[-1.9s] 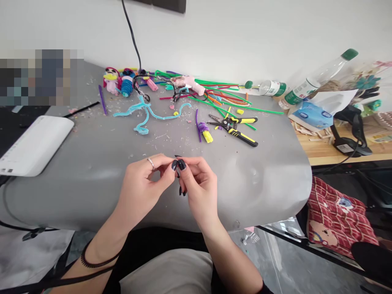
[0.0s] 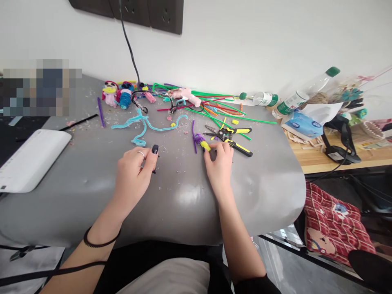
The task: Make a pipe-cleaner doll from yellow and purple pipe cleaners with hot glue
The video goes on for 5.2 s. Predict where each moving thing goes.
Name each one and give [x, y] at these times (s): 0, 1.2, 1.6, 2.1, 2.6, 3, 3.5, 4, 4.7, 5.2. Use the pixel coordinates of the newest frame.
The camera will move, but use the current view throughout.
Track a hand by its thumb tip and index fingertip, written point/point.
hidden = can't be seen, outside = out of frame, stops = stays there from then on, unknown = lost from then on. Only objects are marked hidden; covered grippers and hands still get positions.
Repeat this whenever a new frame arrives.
purple and yellow pipe-cleaner doll body: [203, 143] [186, 131] [172, 133] [169, 128] [168, 132] [169, 132] [169, 132] [177, 138] stops
long green pipe cleaner: [222, 123] [222, 123] [222, 123] [222, 123] [222, 123] [222, 123] [222, 123] [222, 123] [218, 119] [362, 43]
left hand: [154, 151]/[149, 169] [166, 138]/[169, 125] [163, 142]/[167, 127] [161, 135]/[161, 121] [163, 130]/[162, 128] [167, 130]/[165, 128] [169, 130]/[167, 128] [140, 126]/[145, 119] [124, 125]/[120, 108] [136, 128]/[135, 114]
right hand: [209, 151]/[208, 148] [194, 143]/[193, 148] [181, 145]/[182, 151] [176, 141]/[179, 147] [176, 149]/[177, 147] [175, 149]/[178, 147] [174, 149]/[177, 150] [176, 149]/[179, 152] [217, 114]/[210, 117] [365, 37]/outside

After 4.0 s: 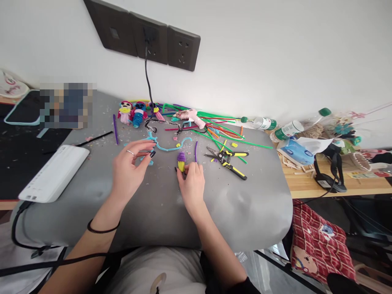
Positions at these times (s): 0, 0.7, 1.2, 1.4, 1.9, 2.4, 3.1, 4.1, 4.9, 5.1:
long green pipe cleaner: [220, 145] [219, 141] [325, 136] [224, 161] [211, 172] [188, 162] [195, 190] [193, 199] stops
left hand: [151, 153]/[156, 146] [140, 154]/[137, 138] [150, 160]/[150, 146] [162, 174]/[165, 162] [164, 193]/[163, 198] [155, 184]/[152, 185] [160, 195]/[155, 198] [165, 193]/[161, 197] stops
right hand: [179, 169]/[182, 172] [218, 138]/[212, 139] [320, 142]/[333, 146] [233, 161]/[237, 160] [223, 171]/[226, 169] [226, 171]/[233, 165] [172, 197]/[165, 196] [169, 194]/[166, 196] stops

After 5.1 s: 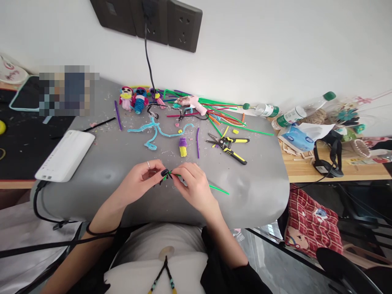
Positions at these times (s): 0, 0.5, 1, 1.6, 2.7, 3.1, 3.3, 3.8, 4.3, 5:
long green pipe cleaner: [196, 180] [196, 182] [186, 194] [188, 197] [183, 178] [181, 179] [181, 179] [181, 178] [181, 177] [169, 166]
left hand: [168, 172]/[164, 178] [168, 174]/[164, 175] [167, 171]/[166, 175] [167, 171]/[165, 174] [170, 166]/[165, 171] [170, 167]/[163, 175] [170, 169]/[164, 175] [171, 167]/[165, 172] [169, 169]/[166, 169] [166, 167]/[166, 169]
right hand: [173, 174]/[171, 177] [175, 170]/[168, 169] [174, 171]/[170, 171] [174, 171]/[168, 173] [175, 169]/[169, 169] [173, 171]/[167, 172] [172, 172]/[166, 173] [172, 170]/[165, 170] [174, 169]/[165, 165] [173, 168]/[168, 167]

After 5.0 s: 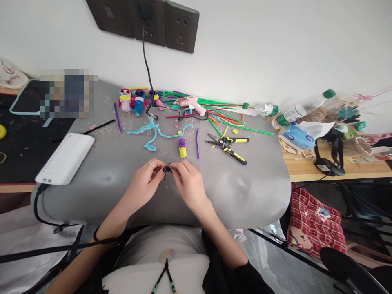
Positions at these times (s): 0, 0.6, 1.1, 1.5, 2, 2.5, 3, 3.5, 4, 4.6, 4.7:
long green pipe cleaner: [169, 167] [167, 168] [167, 169] [167, 168] [187, 195] [168, 170] [169, 171] [182, 181] [188, 196] [181, 181] [170, 168]
left hand: [166, 168]/[166, 170] [170, 168]/[166, 171] [170, 168]/[164, 171] [172, 167]/[165, 170] [171, 168]/[168, 171] [168, 168]/[165, 173] [170, 170]/[166, 174] [173, 171]/[166, 174] stops

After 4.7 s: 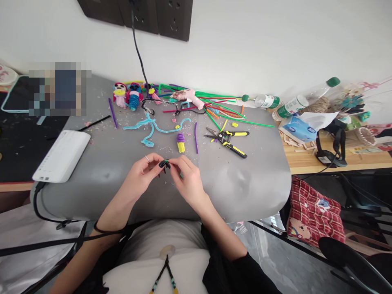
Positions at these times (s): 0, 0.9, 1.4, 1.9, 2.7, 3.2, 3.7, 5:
long green pipe cleaner: [168, 163] [184, 190] [182, 187] [166, 161] [194, 178] [197, 176] [195, 175] [196, 171]
left hand: [170, 164]/[164, 166] [170, 164]/[165, 168] [166, 160]/[162, 164] [165, 161]/[161, 163] [162, 161]/[161, 163] [164, 162]/[162, 167] [163, 158]/[161, 163] [167, 157]/[161, 160]

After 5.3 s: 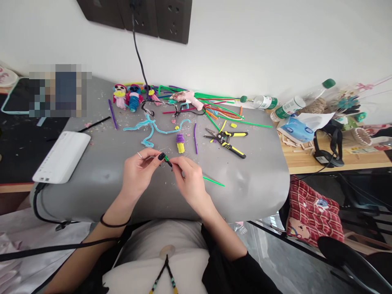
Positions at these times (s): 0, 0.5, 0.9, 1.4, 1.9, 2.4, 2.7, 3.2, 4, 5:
long green pipe cleaner: [196, 172] [204, 165] [200, 168] [201, 167] [205, 163] [201, 166] [208, 163] [199, 172] [207, 168] [197, 166]
left hand: [166, 154]/[163, 157] [169, 159]/[168, 161] [166, 156]/[167, 159] [169, 151]/[170, 155] [167, 156]/[171, 159] [170, 156]/[169, 156] [172, 159]/[172, 161] [169, 155]/[169, 160] [171, 157]/[172, 161] [170, 159]/[167, 163]
right hand: [173, 162]/[166, 165] [178, 160]/[171, 164] [177, 160]/[170, 163] [182, 157]/[174, 160] [180, 158]/[173, 162] [181, 157]/[174, 158] [184, 157]/[176, 161] [179, 161]/[171, 164] [182, 160]/[174, 164] [206, 151]/[203, 141]

